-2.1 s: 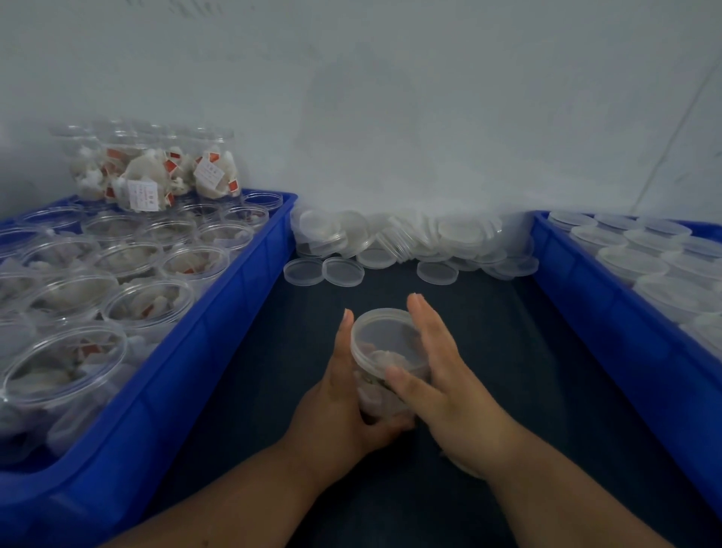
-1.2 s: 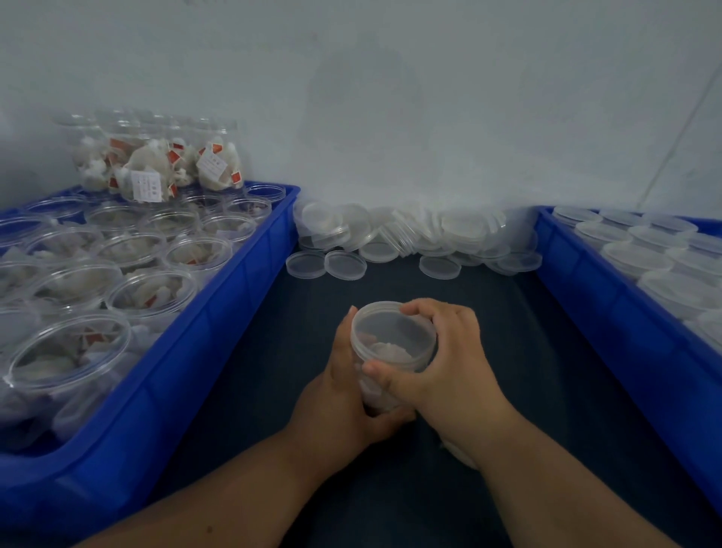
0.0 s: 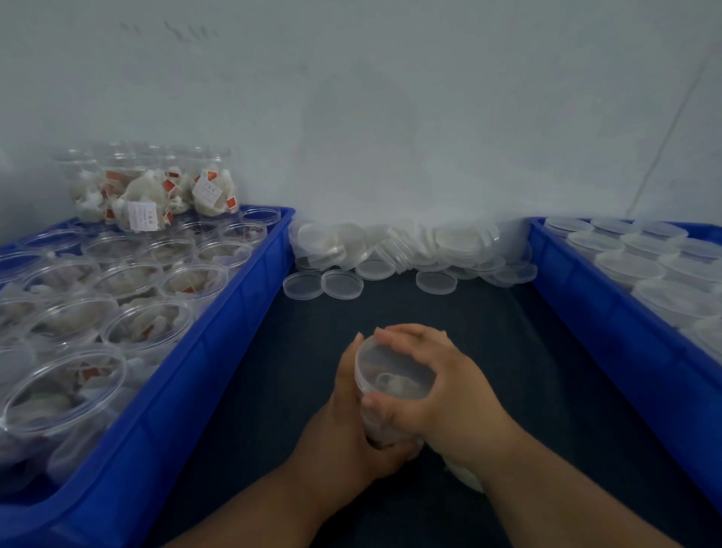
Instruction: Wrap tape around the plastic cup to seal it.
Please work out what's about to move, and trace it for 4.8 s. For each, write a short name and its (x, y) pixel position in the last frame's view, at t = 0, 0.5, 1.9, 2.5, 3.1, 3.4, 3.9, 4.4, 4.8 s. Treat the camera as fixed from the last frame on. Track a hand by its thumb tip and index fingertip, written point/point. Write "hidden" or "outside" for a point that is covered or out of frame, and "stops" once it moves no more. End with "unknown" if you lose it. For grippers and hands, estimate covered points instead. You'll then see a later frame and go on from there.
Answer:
clear plastic cup of tea bags: (390, 416) (393, 405) (416, 410) (410, 419) outside outside outside outside hidden
translucent round plastic lid: (397, 366) (400, 361) (413, 369) (409, 366) (470, 439) (484, 454) (496, 485) (497, 493) (533, 544)
thin roll of clear tape: (465, 475) (481, 449) (538, 460) (532, 414) (673, 529) (687, 543) outside outside outside
left hand: (422, 451)/(359, 332) (421, 471)/(350, 328) (453, 496)/(437, 497) (439, 423)/(387, 301) (521, 530)/(424, 381) outside/(427, 372) outside/(427, 384) (564, 519)/(428, 379) outside/(429, 373)
right hand: (363, 410)/(366, 333) (460, 448)/(465, 392) (481, 501)/(458, 462) (488, 416)/(480, 421) (541, 459)/(508, 468) (540, 470)/(518, 482) (553, 488)/(530, 500) (579, 491)/(545, 509) (572, 494)/(557, 520)

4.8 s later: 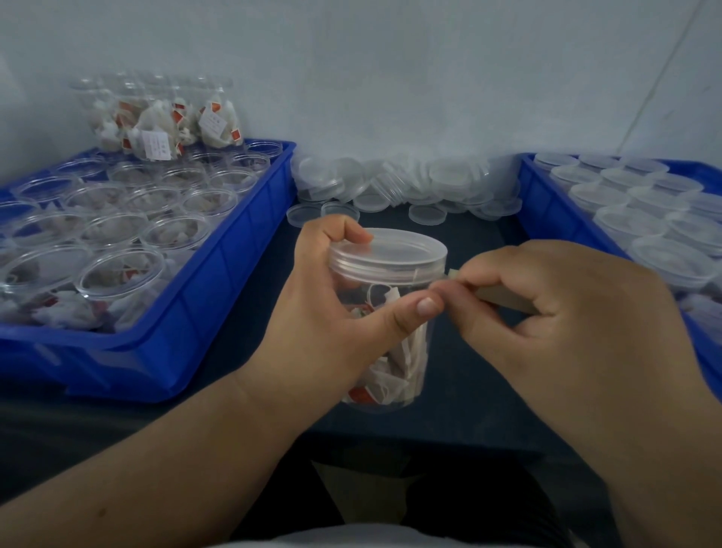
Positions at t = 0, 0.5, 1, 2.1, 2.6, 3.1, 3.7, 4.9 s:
clear plastic cup of tea bags: (386, 332) (384, 336) (393, 345) (406, 364) (409, 366) (420, 367) (427, 372) (416, 369)
translucent round plastic lid: (387, 252) (383, 253) (395, 262) (405, 272) (410, 276) (420, 275) (424, 277) (417, 274)
thin roll of clear tape: (494, 293) (502, 298) (499, 300) (515, 288) (506, 309) (519, 289) (508, 302) (525, 282)
left hand: (450, 296)/(374, 225) (445, 300)/(364, 228) (449, 303)/(380, 239) (402, 274)/(396, 263) (405, 286)/(386, 250) (425, 284)/(396, 243) (426, 316)/(394, 262) (426, 287)/(388, 250)
right hand: (442, 278)/(445, 311) (451, 291)/(460, 323) (445, 292)/(452, 326) (478, 275)/(486, 232) (482, 286)/(471, 241) (482, 273)/(502, 227) (477, 275)/(468, 225) (490, 267)/(496, 221)

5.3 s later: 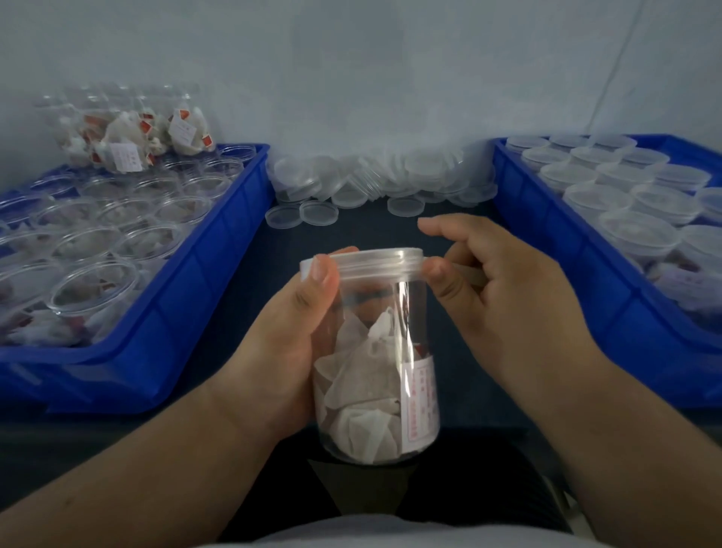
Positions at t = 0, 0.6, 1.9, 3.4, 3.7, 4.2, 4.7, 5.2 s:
clear plastic cup of tea bags: (373, 364) (365, 352) (368, 344) (354, 348) (361, 358) (364, 355) (346, 355) (360, 356)
translucent round plastic lid: (363, 264) (359, 268) (357, 262) (350, 267) (356, 268) (358, 268) (346, 277) (361, 277)
thin roll of clear tape: (464, 277) (462, 279) (455, 275) (443, 275) (463, 274) (458, 275) (437, 295) (456, 288)
left hand: (352, 266)/(378, 268) (376, 286)/(353, 250) (382, 298)/(343, 224) (370, 288)/(332, 223) (360, 275)/(380, 270) (365, 274)/(361, 253) (369, 294)/(334, 231) (372, 297)/(344, 234)
right hand: (424, 253)/(418, 214) (417, 270)/(413, 198) (409, 269)/(414, 216) (409, 277)/(394, 214) (442, 266)/(421, 205) (420, 262)/(406, 215) (408, 298)/(389, 246) (406, 287)/(416, 260)

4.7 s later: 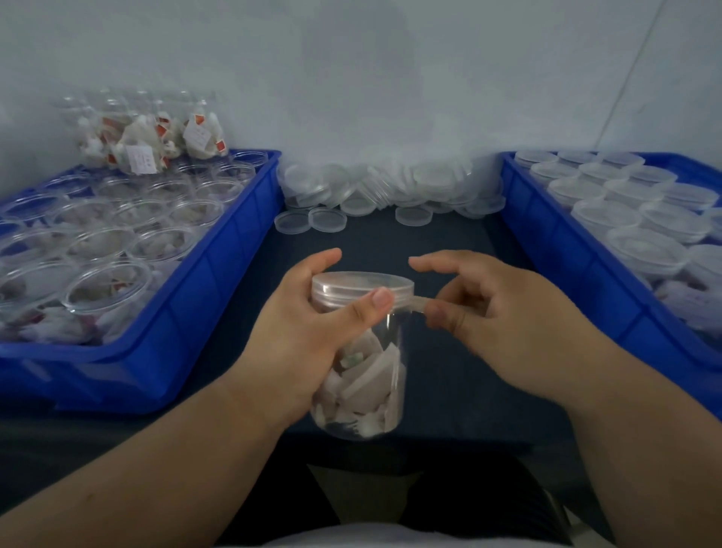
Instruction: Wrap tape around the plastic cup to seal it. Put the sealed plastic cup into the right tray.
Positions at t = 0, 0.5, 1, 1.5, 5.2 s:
clear plastic cup of tea bags: (360, 364) (373, 365) (356, 366) (362, 374) (671, 307)
translucent round plastic lid: (362, 287) (376, 287) (361, 296) (363, 301) (687, 285)
thin roll of clear tape: (451, 307) (472, 302) (456, 321) (454, 318) (434, 330)
left hand: (387, 305)/(349, 240) (391, 308)/(359, 244) (402, 323)/(348, 228) (407, 332)/(368, 285) (326, 286)/(317, 255)
right hand: (423, 310)/(404, 257) (420, 298)/(430, 272) (422, 315)/(402, 315) (415, 310)/(400, 313) (638, 289)/(674, 271)

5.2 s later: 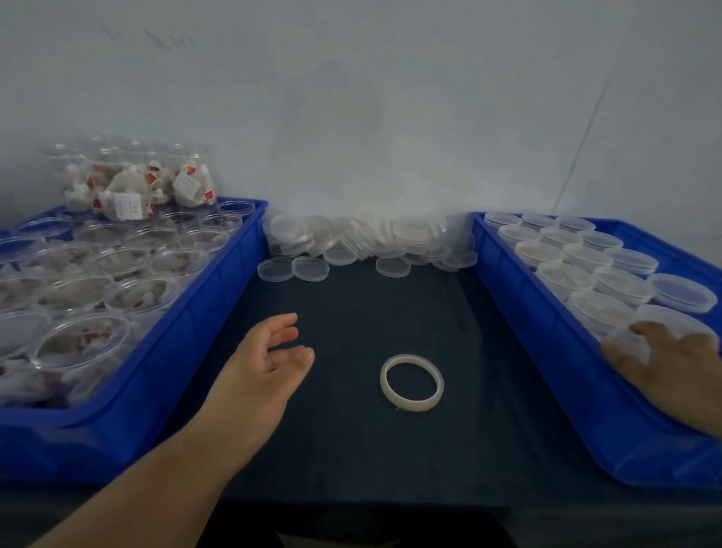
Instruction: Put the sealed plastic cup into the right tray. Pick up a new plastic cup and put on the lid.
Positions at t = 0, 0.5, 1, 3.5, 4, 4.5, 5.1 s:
translucent round plastic lid: (639, 347) (529, 297) stops
clear plastic cup of tea bags: (192, 177) (192, 177) (192, 177) hidden hidden (359, 356) (355, 347)
translucent round plastic lid: (393, 267) (393, 267) (393, 267) (393, 267) (388, 281) (393, 255) (346, 306)
left hand: (312, 346)/(304, 316) (241, 229)/(235, 201) unknown
right hand: (598, 351)/(627, 333) (476, 370)/(477, 327) unknown

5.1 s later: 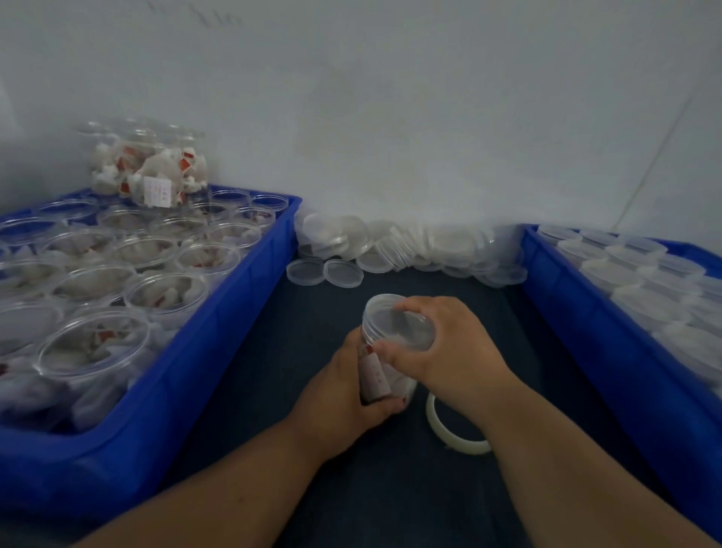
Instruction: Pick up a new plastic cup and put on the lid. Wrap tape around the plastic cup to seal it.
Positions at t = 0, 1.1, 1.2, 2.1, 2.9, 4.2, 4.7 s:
thin roll of clear tape: (461, 421) (461, 421) (461, 421) (461, 421) (461, 421) (488, 430) (536, 398)
clear plastic cup of tea bags: (388, 364) (387, 366) (387, 366) (390, 365) (389, 366) (403, 372) (456, 402)
translucent round plastic lid: (398, 322) (397, 324) (397, 325) (400, 324) (396, 324) (409, 337) (456, 361)
left hand: (408, 405)/(381, 327) (407, 407)/(385, 325) (408, 405)/(386, 330) (405, 406)/(381, 322) (405, 406)/(381, 320) (418, 422)/(384, 344) (520, 448)/(491, 338)
right hand: (372, 348)/(390, 304) (366, 365)/(381, 318) (366, 355)/(379, 316) (393, 353)/(417, 273) (376, 356)/(403, 269) (467, 443)/(478, 459) (531, 460)/(541, 458)

